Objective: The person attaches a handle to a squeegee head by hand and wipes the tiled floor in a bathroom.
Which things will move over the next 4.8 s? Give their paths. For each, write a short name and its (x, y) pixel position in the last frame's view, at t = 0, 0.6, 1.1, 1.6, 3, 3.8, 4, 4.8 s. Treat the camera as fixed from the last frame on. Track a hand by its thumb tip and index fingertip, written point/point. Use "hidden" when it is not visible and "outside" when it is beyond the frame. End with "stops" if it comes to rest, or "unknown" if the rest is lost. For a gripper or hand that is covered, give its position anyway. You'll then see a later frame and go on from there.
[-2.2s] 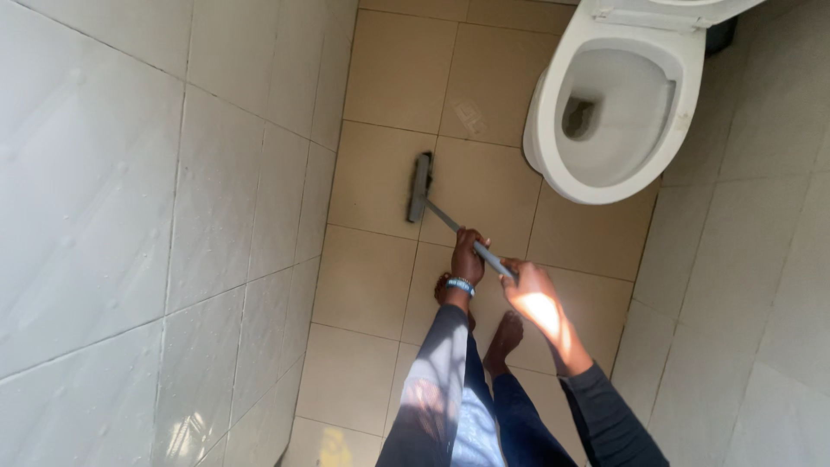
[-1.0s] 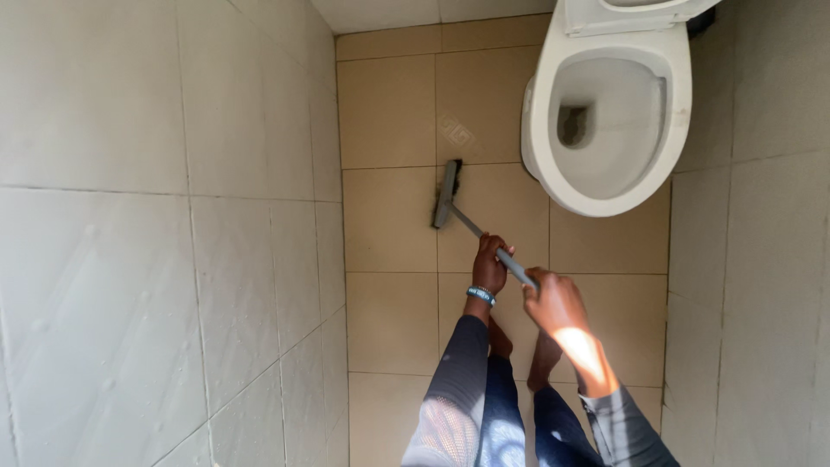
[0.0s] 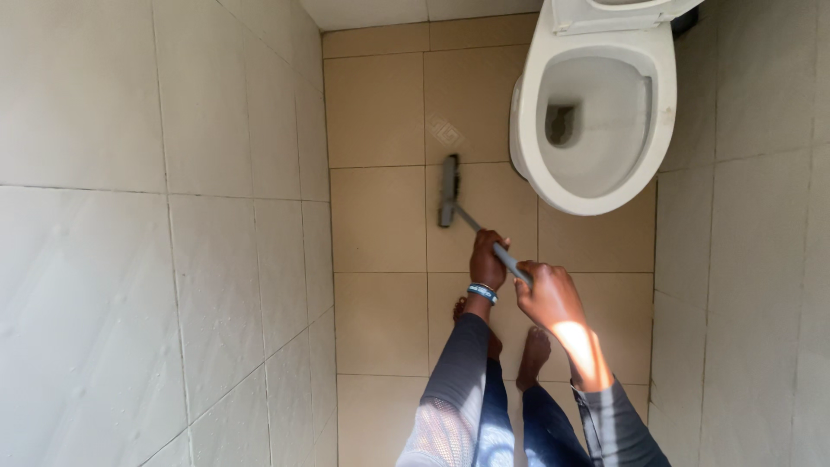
gray long-handled squeegee brush: (468, 218) (446, 225) (465, 261) (555, 308) (588, 327) (538, 336) (535, 330) (505, 333)
left hand: (508, 240)/(501, 245) (493, 239)/(486, 244) (501, 271)/(494, 275) (581, 327)/(570, 328) (619, 350)/(606, 346) (572, 360)/(562, 358) (566, 349)/(558, 349) (540, 347)/(527, 348)
right hand: (518, 280)/(520, 264) (509, 278)/(508, 263) (516, 327)/(515, 307) (595, 384)/(598, 368) (657, 413)/(654, 395) (600, 427)/(599, 408) (594, 414)/(600, 399) (550, 415)/(548, 405)

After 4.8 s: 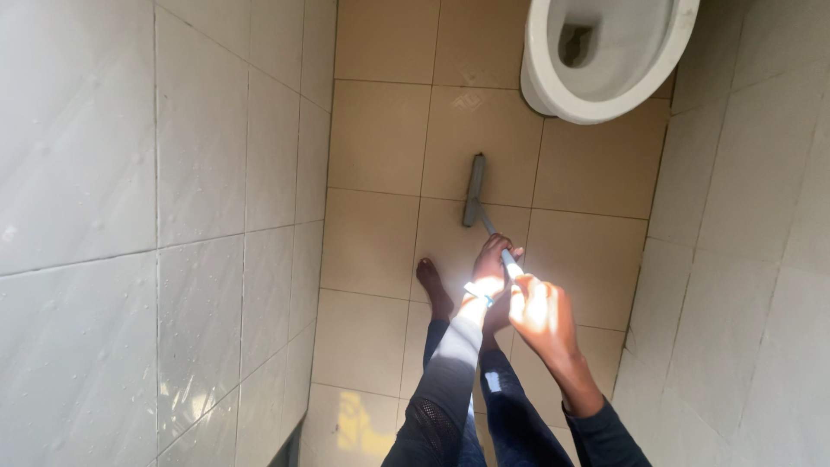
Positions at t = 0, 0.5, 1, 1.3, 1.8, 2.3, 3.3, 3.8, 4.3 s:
gray long-handled squeegee brush: (488, 223) (459, 215) (453, 203) (438, 216) (448, 218) (536, 237) (511, 236) (433, 202) (431, 183)
left hand: (521, 251)/(509, 251) (504, 249)/(493, 250) (499, 230)/(487, 233) (477, 242)/(468, 246) (481, 247)/(471, 249) (568, 277)/(559, 276) (533, 261)/(526, 267) (468, 225)/(464, 231) (478, 218)/(468, 222)
right hand: (518, 288)/(517, 281) (510, 287)/(513, 280) (505, 269)/(506, 260) (480, 282)/(481, 276) (476, 297)/(477, 283) (560, 319)/(563, 306) (531, 317)/(530, 301) (475, 277)/(472, 262) (481, 266)/(481, 249)

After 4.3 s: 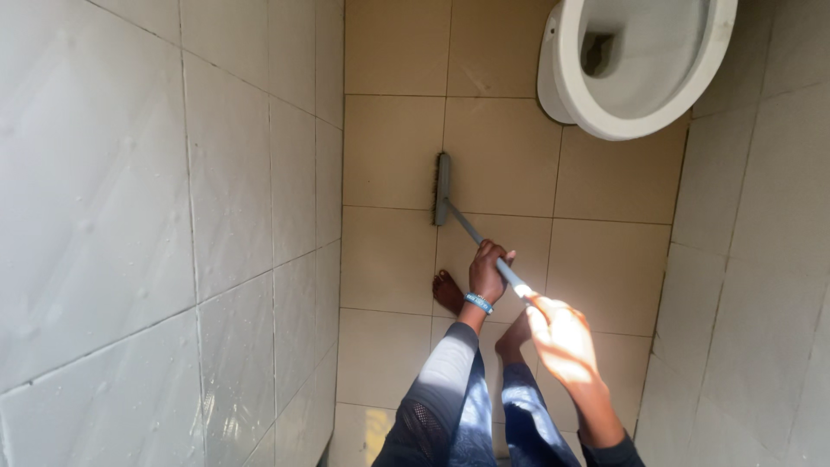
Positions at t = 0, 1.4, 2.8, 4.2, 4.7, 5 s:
gray long-handled squeegee brush: (466, 224) (495, 202) (468, 144) (545, 50) (524, 41) (515, 41)
left hand: (513, 252)/(503, 257) (538, 246)/(523, 249) (520, 172)/(512, 178) (563, 103)/(551, 106) (551, 95)/(538, 100) (551, 98)/(536, 105)
right hand: (533, 311)/(529, 292) (532, 287)/(529, 274) (560, 155)/(551, 187) (555, 81)/(550, 113) (542, 66)/(535, 97) (546, 66)/(541, 98)

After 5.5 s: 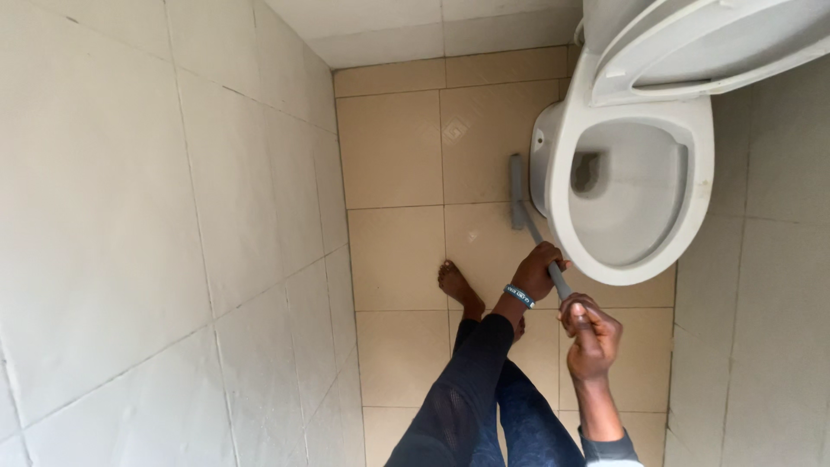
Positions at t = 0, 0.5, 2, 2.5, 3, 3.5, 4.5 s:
gray long-handled squeegee brush: (530, 226) (531, 237) (464, 223) (452, 183) (459, 154) (468, 141) (517, 81)
left hand: (567, 266)/(556, 269) (569, 271)/(558, 274) (513, 238)/(508, 243) (498, 207)/(498, 205) (501, 188)/(504, 184) (504, 180)/(508, 174) (538, 124)/(539, 122)
right hand: (576, 306)/(573, 331) (585, 311)/(584, 336) (536, 261)/(540, 288) (529, 213)/(525, 243) (535, 179)/(530, 212) (538, 158)/(531, 193) (562, 109)/(556, 128)

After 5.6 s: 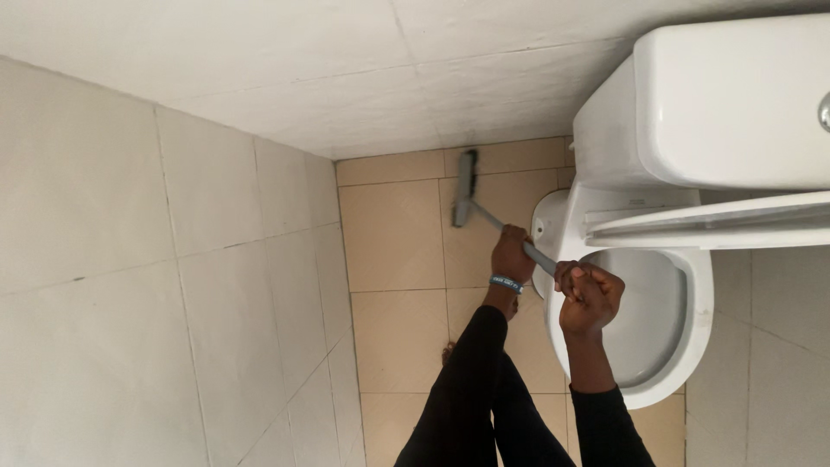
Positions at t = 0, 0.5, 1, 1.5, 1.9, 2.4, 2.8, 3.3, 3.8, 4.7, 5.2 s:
gray long-handled squeegee brush: (488, 215) (496, 209) (513, 204) (510, 196) (463, 208) (504, 199) (477, 208) (481, 213) (472, 219) (502, 195) (515, 185)
left hand: (532, 244)/(530, 242) (540, 240)/(535, 240) (538, 245)/(530, 246) (552, 214)/(547, 214) (510, 215)/(509, 214) (538, 220)/(534, 217) (518, 219)/(517, 217) (518, 233)/(519, 231) (519, 231)/(519, 230) (533, 228)/(536, 226) (558, 223)/(559, 216)
right hand: (579, 272)/(586, 300) (607, 270)/(595, 295) (512, 294)/(526, 309) (575, 271)/(569, 286) (547, 254)/(553, 278) (532, 258)/(533, 271) (536, 264)/(541, 279) (538, 282)/(547, 296) (550, 273)/(565, 293) (557, 277)/(564, 302) (598, 278)/(583, 295)

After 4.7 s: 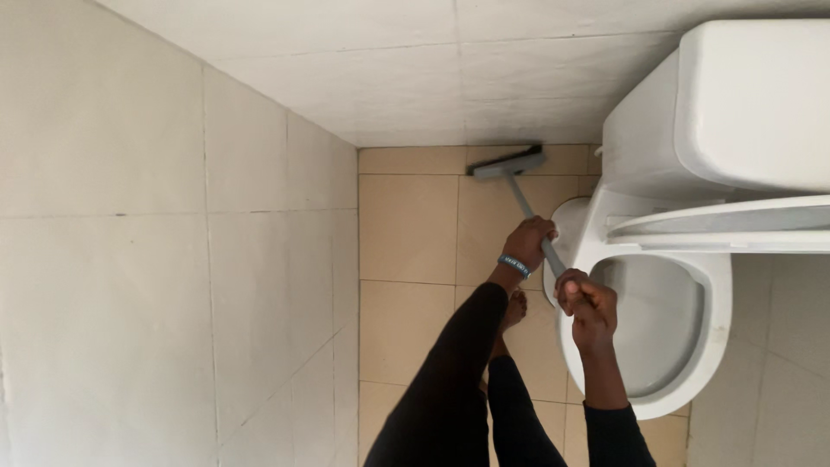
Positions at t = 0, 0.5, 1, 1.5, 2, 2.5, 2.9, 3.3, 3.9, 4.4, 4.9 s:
gray long-handled squeegee brush: (521, 198) (536, 189) (549, 204) (528, 200) (490, 210) (463, 213) (500, 223) (533, 225) (518, 239) (521, 238) (532, 240)
left hand: (546, 236)/(550, 234) (573, 232)/(574, 226) (576, 238)/(579, 237) (559, 244)/(568, 236) (531, 243)/(535, 239) (506, 247)/(509, 242) (540, 250)/(538, 249) (569, 262)/(569, 260) (550, 281)/(555, 278) (551, 282)/(556, 280) (566, 282)/(571, 281)
right hand: (571, 281)/(575, 306) (615, 282)/(598, 299) (599, 275)/(591, 295) (601, 290)/(598, 310) (560, 289)/(577, 308) (540, 297)/(548, 306) (573, 282)/(572, 315) (614, 301)/(603, 339) (618, 318)/(605, 356) (612, 322)/(597, 351) (629, 324)/(610, 362)

